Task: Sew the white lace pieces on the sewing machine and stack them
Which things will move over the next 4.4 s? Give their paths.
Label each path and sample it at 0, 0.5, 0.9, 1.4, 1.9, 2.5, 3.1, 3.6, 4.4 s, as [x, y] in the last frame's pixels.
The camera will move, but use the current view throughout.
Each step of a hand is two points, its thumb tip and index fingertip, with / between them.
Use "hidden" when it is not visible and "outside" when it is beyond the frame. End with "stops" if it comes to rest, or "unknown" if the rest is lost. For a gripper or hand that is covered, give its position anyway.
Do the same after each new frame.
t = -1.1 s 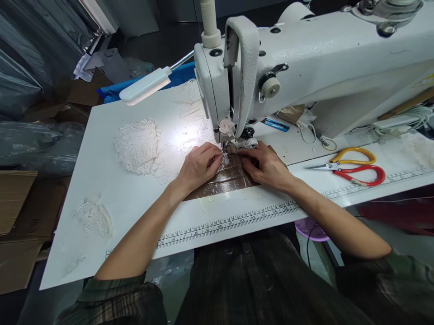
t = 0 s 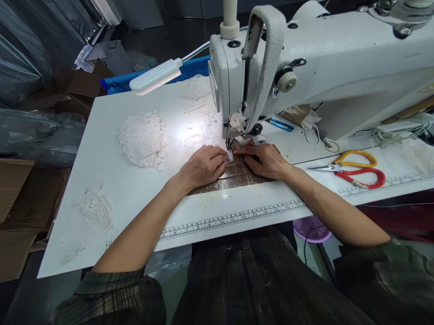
white lace piece: [198, 139] [196, 139] [193, 136] [185, 135] [184, 135] [185, 133] [193, 134] [203, 134] [197, 134]
blue thread snips: [280, 125] [275, 123] [273, 149] hidden hidden hidden [283, 122] stops
left hand: [225, 163]/[228, 163] [218, 162]/[224, 170] [230, 160]/[228, 155] [227, 153]/[219, 144] [225, 153]/[218, 141] [226, 158]/[222, 145] [227, 159]/[227, 160] [226, 160]/[229, 158] [226, 162]/[226, 165]
right hand: [245, 158]/[233, 155] [275, 129]/[274, 129] [271, 151]/[273, 155] [233, 150]/[240, 153] [229, 150]/[237, 149] [226, 158]/[231, 158] [250, 146]/[246, 149] [244, 156]/[233, 154] [239, 163]/[229, 159]

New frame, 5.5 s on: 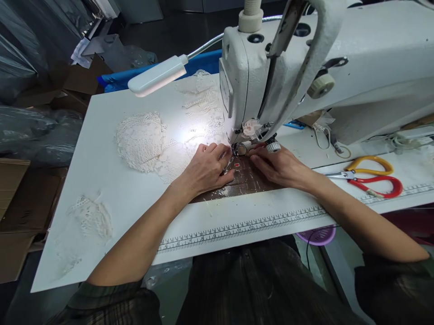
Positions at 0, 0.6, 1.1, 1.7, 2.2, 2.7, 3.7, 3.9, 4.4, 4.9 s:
white lace piece: [198, 137] [200, 130] [208, 142] [213, 144] [213, 144] [213, 144] [213, 144] [213, 144] [212, 122] [215, 120]
white lace piece: hidden [142, 143] [142, 143] [148, 150] [193, 175] [209, 183] [207, 184] [227, 214] [218, 183] [224, 183]
left hand: [234, 171]/[232, 158] [229, 154]/[221, 148] [220, 136]/[222, 135] [144, 161]/[143, 162] [201, 185]/[201, 189] [203, 167]/[201, 168] [236, 193]/[236, 193] [217, 183]/[218, 182] [216, 138]/[214, 143] unknown
right hand: [252, 158]/[248, 161] [272, 163]/[264, 157] [274, 167]/[266, 159] [274, 168]/[267, 158] [274, 167]/[265, 159] [275, 166]/[264, 158] [238, 208]/[219, 184] [238, 213]/[219, 197] [243, 173]/[232, 166] [250, 158]/[245, 163]

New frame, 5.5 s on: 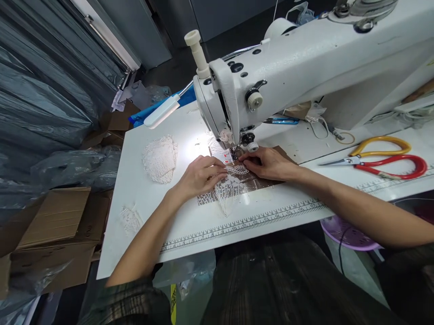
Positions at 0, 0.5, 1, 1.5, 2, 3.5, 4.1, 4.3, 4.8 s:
white lace piece: [228, 183] [226, 185] [227, 187] [219, 180] [223, 164] [223, 166] [221, 168] [221, 166] [221, 163]
left hand: [227, 178]/[227, 175] [228, 173]/[227, 175] [225, 177]/[225, 178] [233, 162]/[223, 160] [232, 184]/[230, 185] [235, 185]/[236, 187] [235, 186]/[232, 190] [234, 185]/[233, 186] [231, 183]/[232, 185]
right hand: [245, 164]/[238, 164] [241, 168]/[236, 165] [235, 180]/[236, 185] [233, 177]/[235, 170] [243, 173]/[233, 169] [247, 173]/[235, 169] [241, 172]/[231, 167] [243, 170]/[234, 163] [250, 172]/[236, 171]

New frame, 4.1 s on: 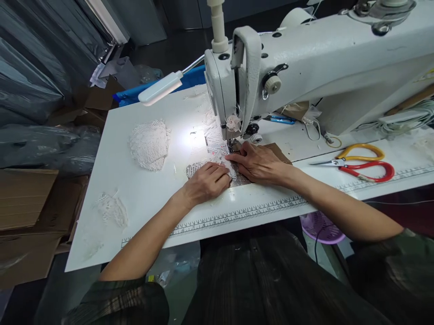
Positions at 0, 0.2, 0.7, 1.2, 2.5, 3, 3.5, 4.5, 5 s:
white lace piece: [217, 159] [217, 158] [217, 154] [217, 155] [222, 157] [218, 161] [216, 148] stops
left hand: [230, 178]/[227, 182] [229, 177]/[228, 178] [226, 175]/[228, 177] [228, 176]/[230, 179] [230, 168]/[232, 162] [221, 159]/[225, 152] [225, 168]/[225, 170] [225, 170]/[228, 174] [227, 169]/[230, 158]
right hand: [237, 165]/[226, 159] [239, 163]/[230, 156] [246, 166]/[231, 164] [245, 167]/[231, 163] [246, 178]/[231, 173] [244, 171]/[230, 169] [247, 171]/[232, 171] [247, 172]/[231, 170] [245, 174]/[230, 170]

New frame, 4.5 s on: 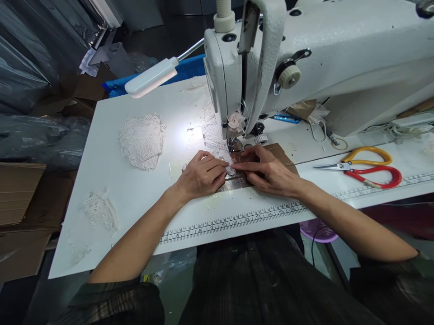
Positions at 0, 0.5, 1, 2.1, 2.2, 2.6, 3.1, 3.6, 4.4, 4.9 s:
white lace piece: [216, 148] [214, 146] [214, 140] [212, 136] [212, 135] [212, 135] [213, 137] [213, 139] [210, 136] [208, 134]
left hand: [225, 172]/[227, 176] [226, 171]/[230, 159] [225, 164]/[231, 155] [224, 163]/[231, 155] [224, 163]/[231, 154] [224, 163]/[230, 155] [224, 164]/[231, 155] [226, 165]/[230, 165] [226, 161]/[230, 157] [227, 159]/[229, 154]
right hand: [248, 175]/[230, 171] [245, 176]/[229, 172] [244, 175]/[229, 170] [242, 174]/[228, 170] [242, 174]/[228, 170] [242, 173]/[228, 169] [242, 173]/[228, 169] [242, 173]/[228, 168] [239, 164]/[228, 158] [248, 157]/[236, 148]

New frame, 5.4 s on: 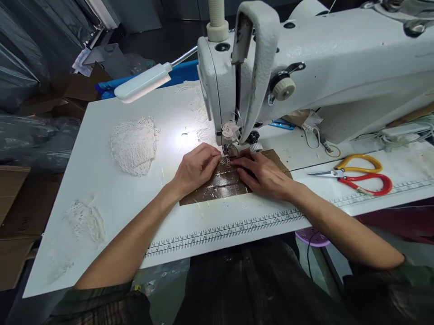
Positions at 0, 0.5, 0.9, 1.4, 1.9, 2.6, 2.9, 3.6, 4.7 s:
white lace piece: [203, 139] [206, 141] [207, 141] [206, 142] [207, 141] [204, 141] [203, 140] [200, 137] [201, 117]
left hand: [220, 159]/[223, 161] [222, 162]/[224, 163] [223, 166]/[225, 166] [225, 165]/[225, 166] [223, 171]/[226, 168] [221, 173]/[227, 165] [222, 175]/[227, 159] [222, 169]/[222, 152] [137, 161]/[138, 165]
right hand: [239, 171]/[230, 165] [235, 178]/[225, 169] [242, 168]/[233, 171] [242, 168]/[228, 165] [241, 172]/[225, 166] [235, 173]/[225, 161] [236, 166]/[230, 162] [252, 165]/[247, 151] [253, 175]/[245, 163]

